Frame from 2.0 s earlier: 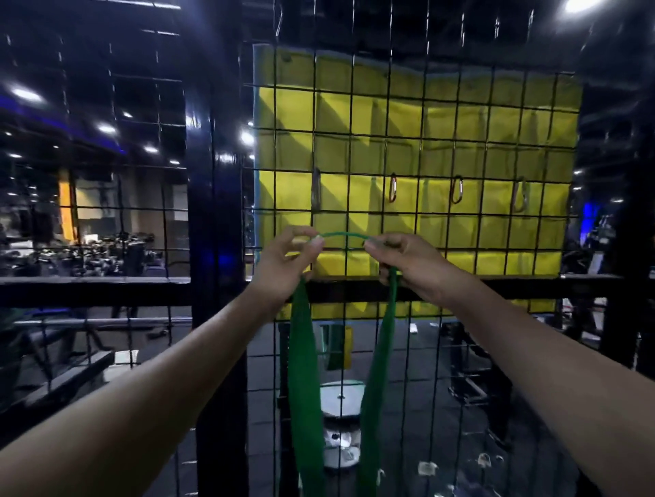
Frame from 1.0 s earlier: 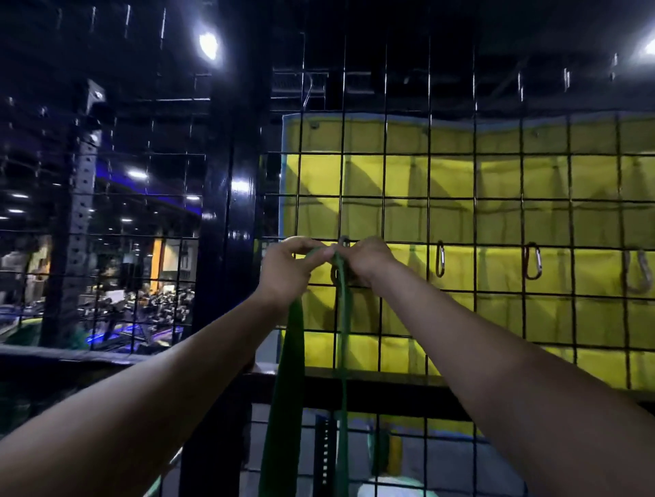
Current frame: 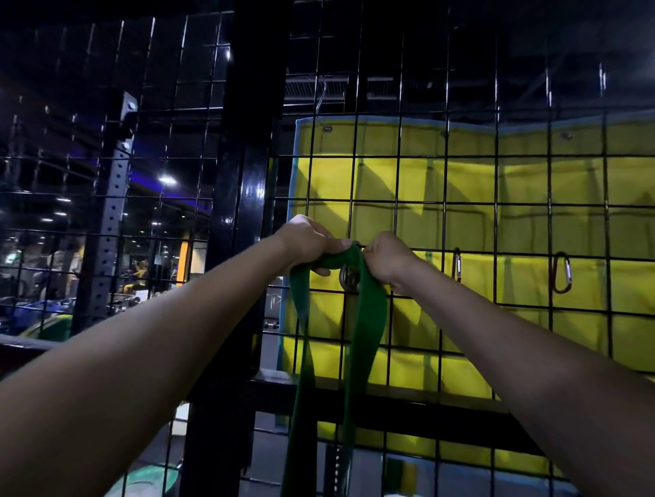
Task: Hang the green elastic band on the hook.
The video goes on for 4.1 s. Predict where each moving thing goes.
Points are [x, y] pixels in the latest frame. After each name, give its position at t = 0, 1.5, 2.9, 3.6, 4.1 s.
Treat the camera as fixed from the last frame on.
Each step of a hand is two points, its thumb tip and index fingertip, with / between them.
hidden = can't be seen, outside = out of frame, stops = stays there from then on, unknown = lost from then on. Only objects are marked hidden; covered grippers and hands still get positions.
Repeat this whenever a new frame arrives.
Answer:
green elastic band: [338, 359] [321, 397] [350, 399] [350, 398] [337, 409]
left hand: [352, 244]/[341, 250] [353, 284]/[352, 299] [359, 271]/[341, 282] [352, 277]/[355, 264] [340, 288]/[360, 268]

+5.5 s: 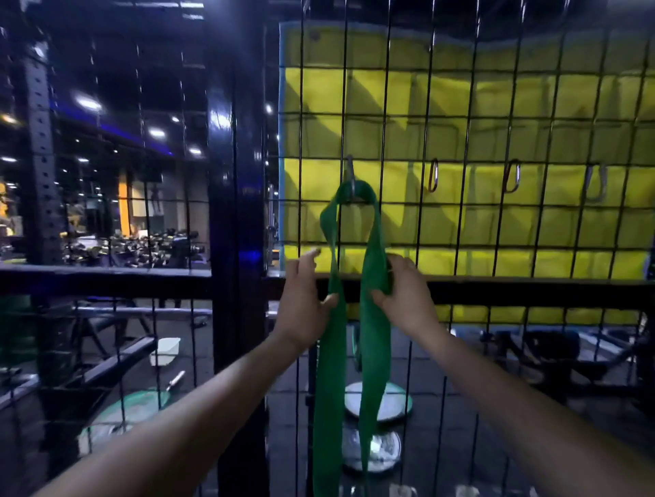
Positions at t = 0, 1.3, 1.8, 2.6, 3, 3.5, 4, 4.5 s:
green elastic band: [351, 328] [340, 391] [337, 490] outside outside outside [343, 302] [343, 302]
left hand: [334, 295]/[319, 248] [346, 485]/[338, 471] outside outside outside outside outside outside
right hand: [371, 289]/[377, 255] [363, 446]/[366, 439] outside outside outside outside outside outside

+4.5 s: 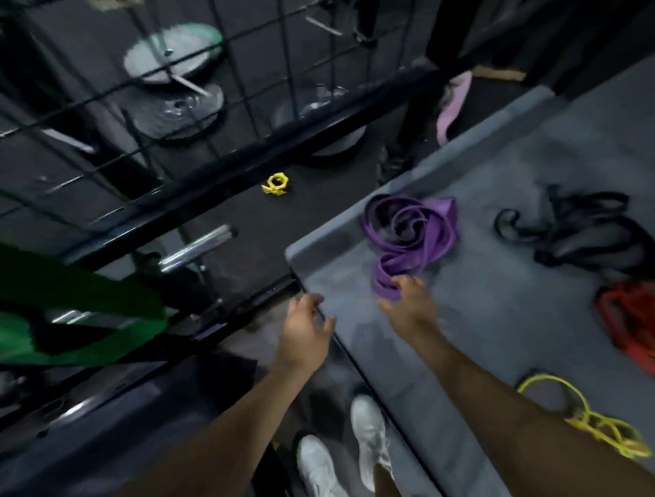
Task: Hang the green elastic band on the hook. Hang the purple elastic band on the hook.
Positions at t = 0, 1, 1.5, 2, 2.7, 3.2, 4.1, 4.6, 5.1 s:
purple elastic band: [411, 238] [419, 215] [462, 71] hidden hidden hidden hidden hidden hidden
left hand: [330, 314]/[321, 298] [404, 218]/[410, 205] unknown
right hand: [382, 302]/[391, 281] [423, 215]/[422, 178] unknown

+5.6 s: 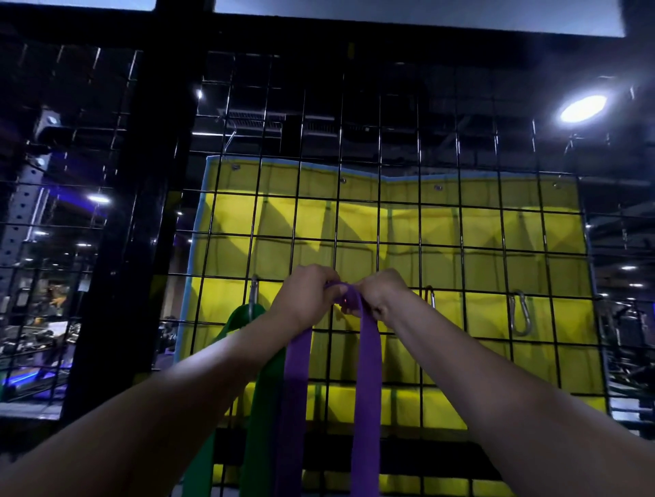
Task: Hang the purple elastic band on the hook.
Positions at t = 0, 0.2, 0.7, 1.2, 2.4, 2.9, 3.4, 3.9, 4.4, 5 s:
purple elastic band: [331, 395] [326, 397] [329, 414] [327, 428] [333, 426] [333, 433] [332, 435] [349, 445] [350, 439] [350, 452]
left hand: [345, 282]/[341, 285] [340, 294]/[340, 302] [343, 304]/[340, 295] [344, 305]/[349, 304] [340, 307]/[343, 303] [339, 307]/[347, 299] [342, 309]/[343, 298] [354, 293]/[352, 300] [347, 297]/[348, 309] [343, 299]/[342, 303]
right hand: [345, 292]/[348, 293] [337, 289]/[345, 295] [336, 287]/[344, 295] [337, 288]/[350, 295] [339, 288]/[347, 300] [341, 289]/[343, 294] [341, 322]/[341, 315] [354, 318]/[346, 311] [364, 302]/[354, 302] [365, 314]/[351, 303]

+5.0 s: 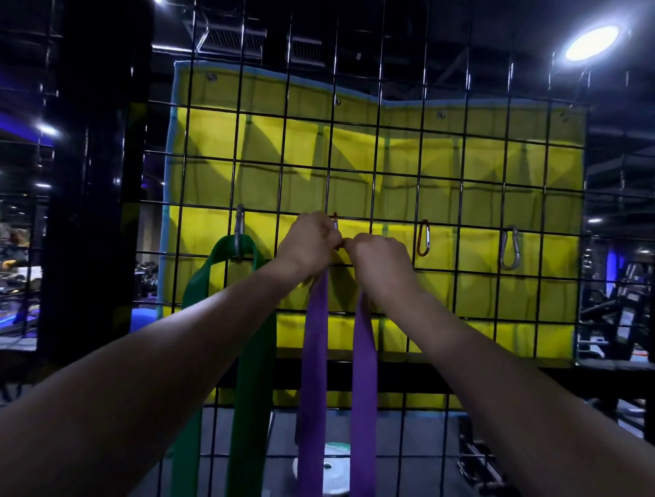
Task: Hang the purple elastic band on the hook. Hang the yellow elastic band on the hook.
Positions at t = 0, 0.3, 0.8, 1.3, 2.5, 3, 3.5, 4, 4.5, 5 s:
purple elastic band: [339, 374] [337, 375] [341, 399] [346, 424] outside stops
left hand: [336, 231]/[334, 235] [333, 275]/[318, 249] [329, 338]/[310, 299] [310, 399]/[313, 410] outside unknown
right hand: [359, 245]/[344, 235] [348, 288]/[357, 251] [360, 347]/[353, 312] [368, 447]/[367, 427] outside unknown

